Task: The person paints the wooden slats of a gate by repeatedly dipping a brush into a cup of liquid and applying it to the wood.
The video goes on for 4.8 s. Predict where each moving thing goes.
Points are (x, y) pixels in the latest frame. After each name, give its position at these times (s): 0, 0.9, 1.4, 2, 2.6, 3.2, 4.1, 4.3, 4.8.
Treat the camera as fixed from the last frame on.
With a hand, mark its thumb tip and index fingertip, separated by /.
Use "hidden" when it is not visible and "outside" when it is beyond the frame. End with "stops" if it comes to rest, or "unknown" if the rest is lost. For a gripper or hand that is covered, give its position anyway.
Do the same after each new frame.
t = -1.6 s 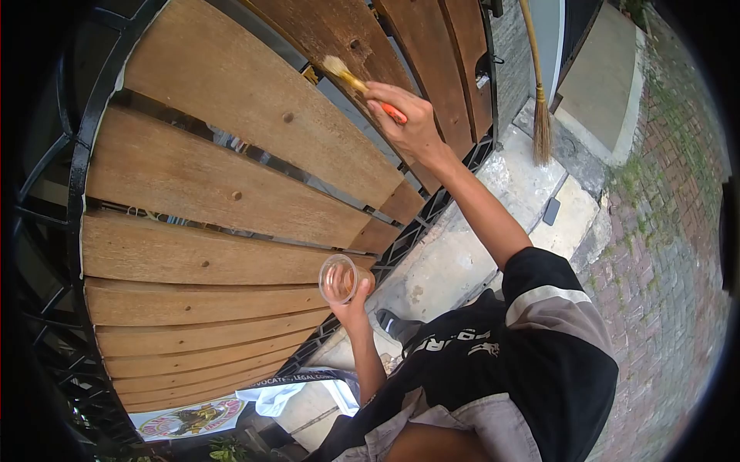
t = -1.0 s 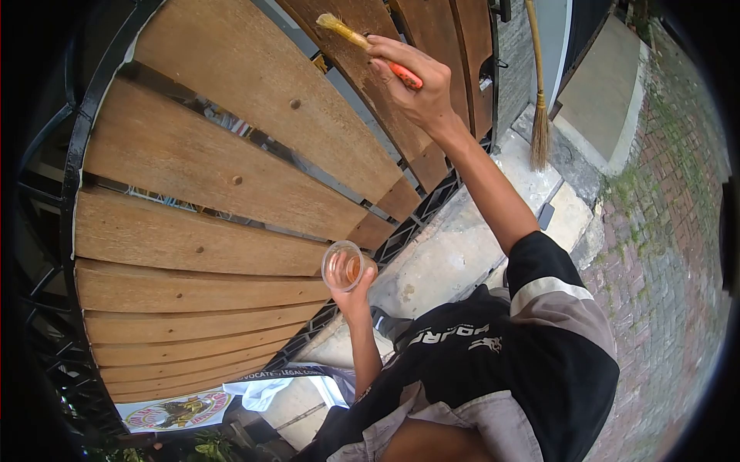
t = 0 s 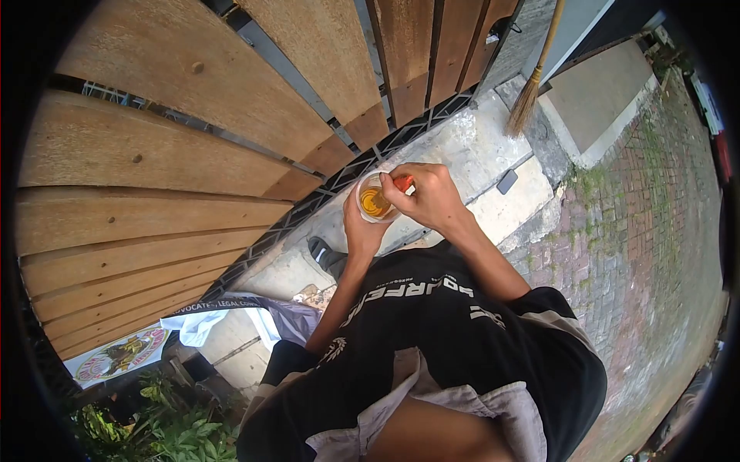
paintbrush with orange-tipped wooden handle: (391, 191) (400, 180) (408, 183) (438, 98) (411, 34) (418, 81) (435, 35) (462, 1) (427, 70)
clear plastic cup of varnish: (377, 198) (370, 196) (376, 196) (362, 190) (329, 212) (329, 206) (331, 205) (329, 205) (321, 201)
left hand: (399, 209)/(370, 180) (390, 206)/(359, 181) (393, 209)/(363, 180) (387, 204)/(352, 174) (357, 222)/(316, 198) (358, 216)/(319, 191) (358, 215)/(321, 190) (352, 220)/(320, 189) (342, 218)/(317, 183)
right hand: (385, 180)/(394, 180) (417, 155)/(409, 169) (413, 156)/(409, 175) (473, 92)/(457, 97) (411, 38)/(417, 36) (412, 73)/(415, 71) (443, 30)/(438, 32) (485, 8)/outside (434, 69)/(430, 69)

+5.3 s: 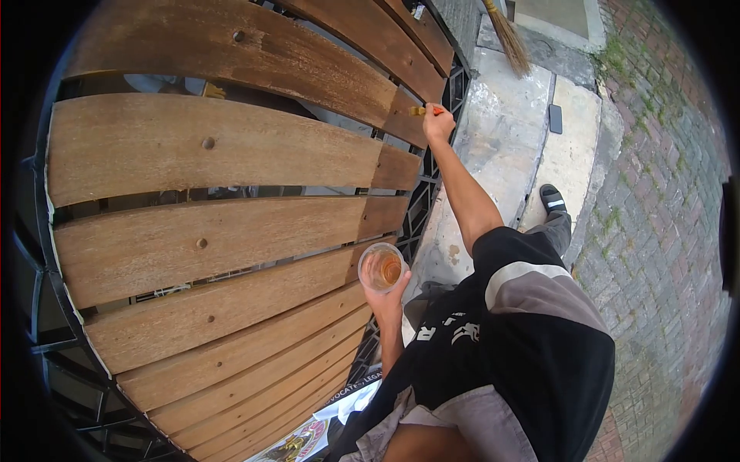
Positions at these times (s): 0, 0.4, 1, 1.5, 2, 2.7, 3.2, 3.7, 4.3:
paintbrush with orange-tipped wooden handle: (424, 111) (402, 84) (488, 136) (431, 208) (446, 186) (440, 157) (422, 91) (417, 98) (421, 92)
clear plastic cup of varnish: (383, 268) (396, 251) (427, 213) (440, 211) (434, 210) (404, 208) (361, 187) (369, 253) (361, 247)
left hand: (411, 272)/(371, 254) (424, 258)/(384, 239) (454, 220)/(411, 200) (460, 222)/(418, 197) (458, 217)/(417, 196) (433, 208)/(390, 196) (392, 185)/(349, 178) (392, 253)/(356, 243) (387, 244)/(348, 237)
right hand: (427, 104)/(429, 106) (415, 75)/(410, 78) (499, 102)/(492, 120) (425, 192)/(434, 189) (443, 153)/(450, 167) (457, 127)/(451, 140) (443, 72)/(434, 83) (431, 93)/(427, 97) (429, 85)/(431, 88)

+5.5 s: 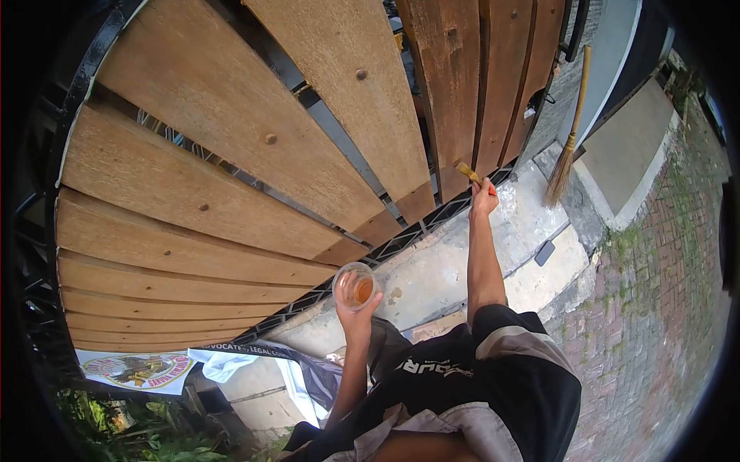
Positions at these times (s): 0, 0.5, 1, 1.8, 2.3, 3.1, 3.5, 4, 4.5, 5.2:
paintbrush with orange-tipped wooden handle: (473, 176) (465, 192) (452, 188) (465, 255) (422, 266) (454, 248) (456, 252) (458, 243) (484, 193) (455, 184)
clear plastic cup of varnish: (356, 286) (359, 286) (367, 281) (408, 275) (417, 268) (417, 257) (421, 256) (420, 254) (390, 264) (381, 276)
left hand: (381, 296)/(347, 273) (385, 295)/(350, 273) (394, 288)/(356, 269) (427, 284)/(398, 259) (430, 281)/(403, 251) (432, 268)/(404, 241) (435, 270)/(411, 240) (439, 268)/(413, 239) (411, 275)/(382, 252) unknown
right hand: (486, 177)/(483, 178) (471, 189)/(471, 188) (451, 193)/(454, 188) (480, 238)/(474, 247) (422, 260)/(427, 258) (470, 227)/(464, 239) (465, 229)/(461, 242) (481, 226)/(473, 235) (497, 195)/(491, 194) (459, 188)/(458, 186)

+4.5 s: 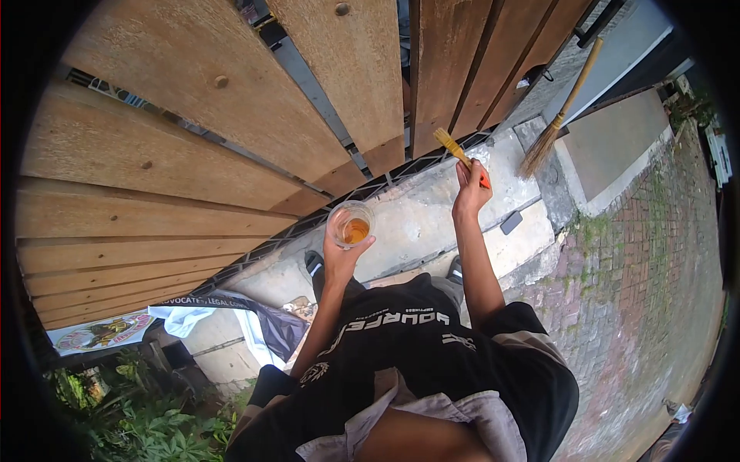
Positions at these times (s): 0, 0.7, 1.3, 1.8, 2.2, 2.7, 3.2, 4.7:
paintbrush with orange-tipped wooden handle: (462, 158) (431, 143) (432, 149) (439, 122) (430, 149) (434, 115) (459, 64) (528, 38)
clear plastic cup of varnish: (351, 225) (341, 237) (332, 247) (339, 245) (328, 251) (333, 259) hidden (339, 237)
right hand: (477, 163)/(471, 161) (435, 148)/(435, 145) (436, 150)/(437, 149) (444, 133)/(445, 128) (431, 149)/(432, 147) (436, 126)/(440, 120) (462, 74)/(468, 67) (531, 46)/(535, 42)

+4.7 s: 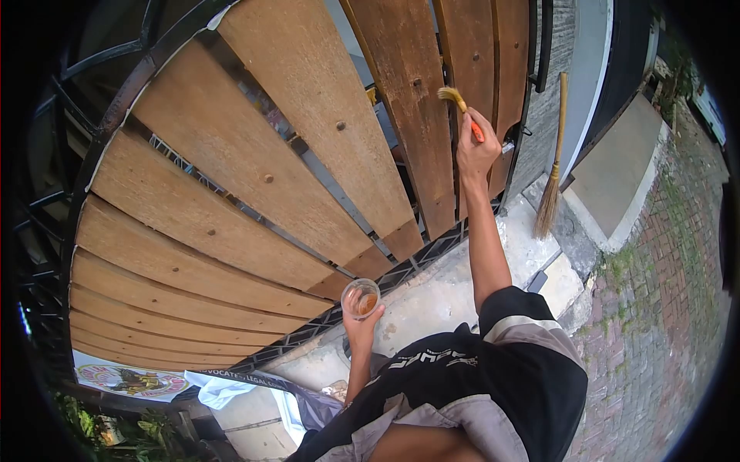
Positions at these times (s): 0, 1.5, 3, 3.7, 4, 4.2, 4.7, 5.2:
paintbrush with orange-tipped wooden handle: (465, 111) (416, 119) (459, 112) (466, 179) (467, 145) (473, 234) (427, 309) (319, 337)
clear plastic cup of varnish: (362, 299) (365, 298) (374, 290) (373, 290) (374, 285) (372, 283) (314, 331) (212, 374)
left hand: (382, 308)/(354, 289) (385, 307)/(358, 289) (392, 300)/(366, 281) (392, 301)/(366, 280) (392, 294)/(366, 275) (392, 292)/(364, 275) (326, 330)/(307, 327) (218, 370)/(208, 374)
right hand: (468, 116)/(471, 111) (428, 126)/(429, 122) (465, 122)/(465, 117) (475, 176)/(472, 178) (486, 152)/(478, 149) (474, 229)/(474, 233) (419, 309)/(423, 306) (315, 328)/(319, 326)

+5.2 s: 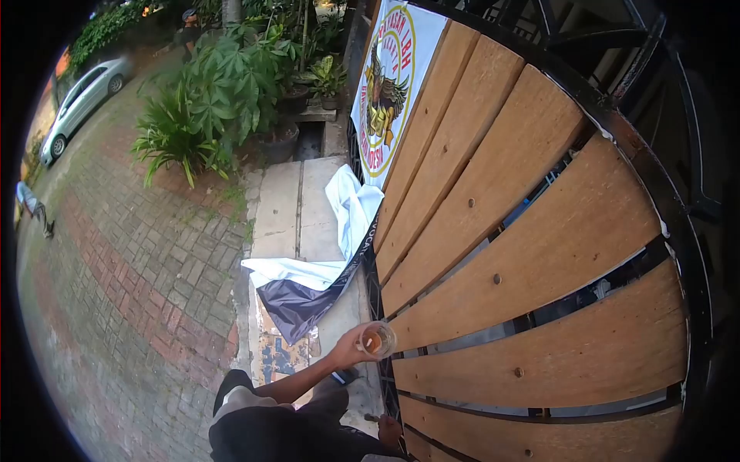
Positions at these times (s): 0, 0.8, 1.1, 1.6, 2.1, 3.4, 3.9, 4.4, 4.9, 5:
paintbrush with orange-tipped wooden handle: (377, 419) (420, 422) (406, 438) (419, 458) outside outside outside outside outside outside
clear plastic cup of varnish: (376, 340) (381, 370) (388, 408) (407, 435) (403, 449) (391, 434) outside outside outside outside
left hand: (379, 361)/(377, 325) (387, 391)/(385, 353) (390, 421)/(395, 392) (401, 444)/(417, 422) (400, 456)/(415, 436) (373, 443)/(408, 432) outside/(384, 459) outside outside outside
right hand: (389, 422)/(389, 424) (430, 422)/(432, 420) (414, 437)/(415, 438) (423, 454)/(423, 455) outside outside outside outside outside outside

